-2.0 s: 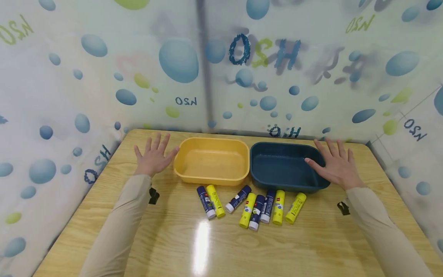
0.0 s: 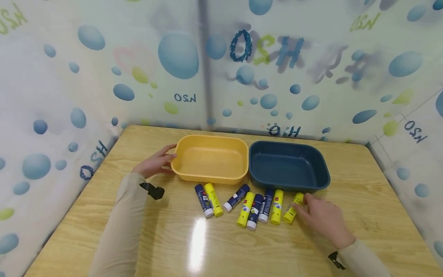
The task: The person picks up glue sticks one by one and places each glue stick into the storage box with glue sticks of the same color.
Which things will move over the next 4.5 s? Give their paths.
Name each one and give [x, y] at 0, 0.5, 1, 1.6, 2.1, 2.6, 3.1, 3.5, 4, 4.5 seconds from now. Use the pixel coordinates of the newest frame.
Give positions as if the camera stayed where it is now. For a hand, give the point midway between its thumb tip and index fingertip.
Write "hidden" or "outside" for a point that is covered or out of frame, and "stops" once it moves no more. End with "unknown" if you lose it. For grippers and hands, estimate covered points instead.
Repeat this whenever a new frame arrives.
yellow glue stick: [293, 209] [295, 208] [296, 210] [295, 212] [290, 208] [290, 191] [286, 174] [282, 162] [272, 158] [264, 162]
right hand: [296, 209] [293, 210] [292, 210] [290, 210] [285, 206] [285, 189] [281, 171] [277, 161] [268, 157] [259, 160]

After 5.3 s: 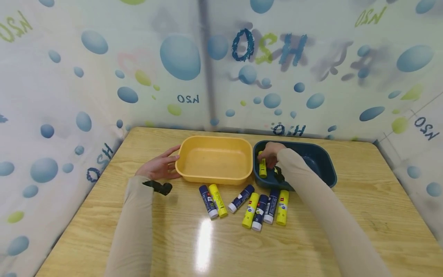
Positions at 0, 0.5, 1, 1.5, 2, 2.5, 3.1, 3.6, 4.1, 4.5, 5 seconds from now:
right hand: [258, 161] [263, 161] [266, 165] [269, 170] [271, 181] [276, 200] [284, 209] [282, 208] [281, 206] [281, 207] [282, 210]

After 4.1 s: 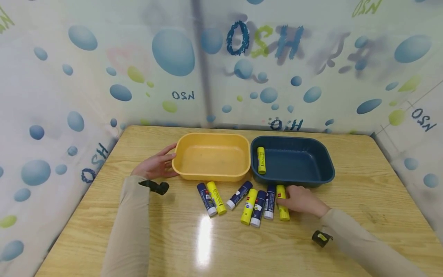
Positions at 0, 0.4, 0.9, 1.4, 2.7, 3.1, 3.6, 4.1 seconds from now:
yellow glue stick: [282, 202] [283, 204] [282, 206] [280, 208] [286, 194] [287, 181] [288, 165] [287, 156]
right hand: [279, 202] [279, 203] [280, 206] [279, 208] [283, 196] [284, 182] [285, 167] [285, 158]

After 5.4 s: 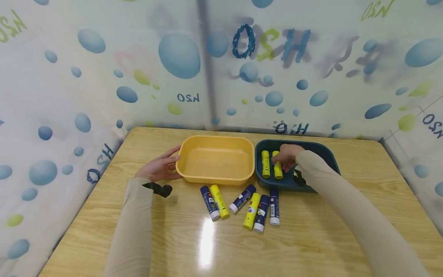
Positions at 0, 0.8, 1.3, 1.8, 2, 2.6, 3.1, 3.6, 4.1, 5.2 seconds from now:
right hand: [273, 163] [270, 163] [271, 164] [275, 169] [275, 171] [277, 180] [274, 199] [276, 208] stops

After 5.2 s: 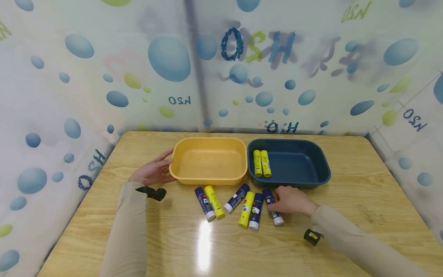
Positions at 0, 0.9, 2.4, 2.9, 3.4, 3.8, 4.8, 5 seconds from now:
navy blue glue stick: [273, 207] [267, 204] [240, 168] [237, 158] [231, 158] [226, 159] [226, 163] [227, 163]
right hand: [270, 208] [264, 205] [238, 171] [233, 160] [227, 159] [222, 160] [222, 159] [221, 157]

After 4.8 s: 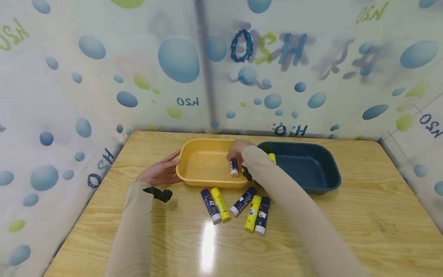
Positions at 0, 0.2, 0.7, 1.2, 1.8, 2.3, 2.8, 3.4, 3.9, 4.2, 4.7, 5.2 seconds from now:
navy blue glue stick: [263, 215] [263, 215] [263, 215] [263, 215] [263, 215] [263, 215] [264, 222] [264, 223] [264, 223] [262, 220] [255, 208] [243, 190]
right hand: [229, 161] [228, 158] [231, 163] [244, 173] [258, 196] [258, 217] [259, 222] [258, 219] [259, 221] [258, 220] [252, 206] [240, 189]

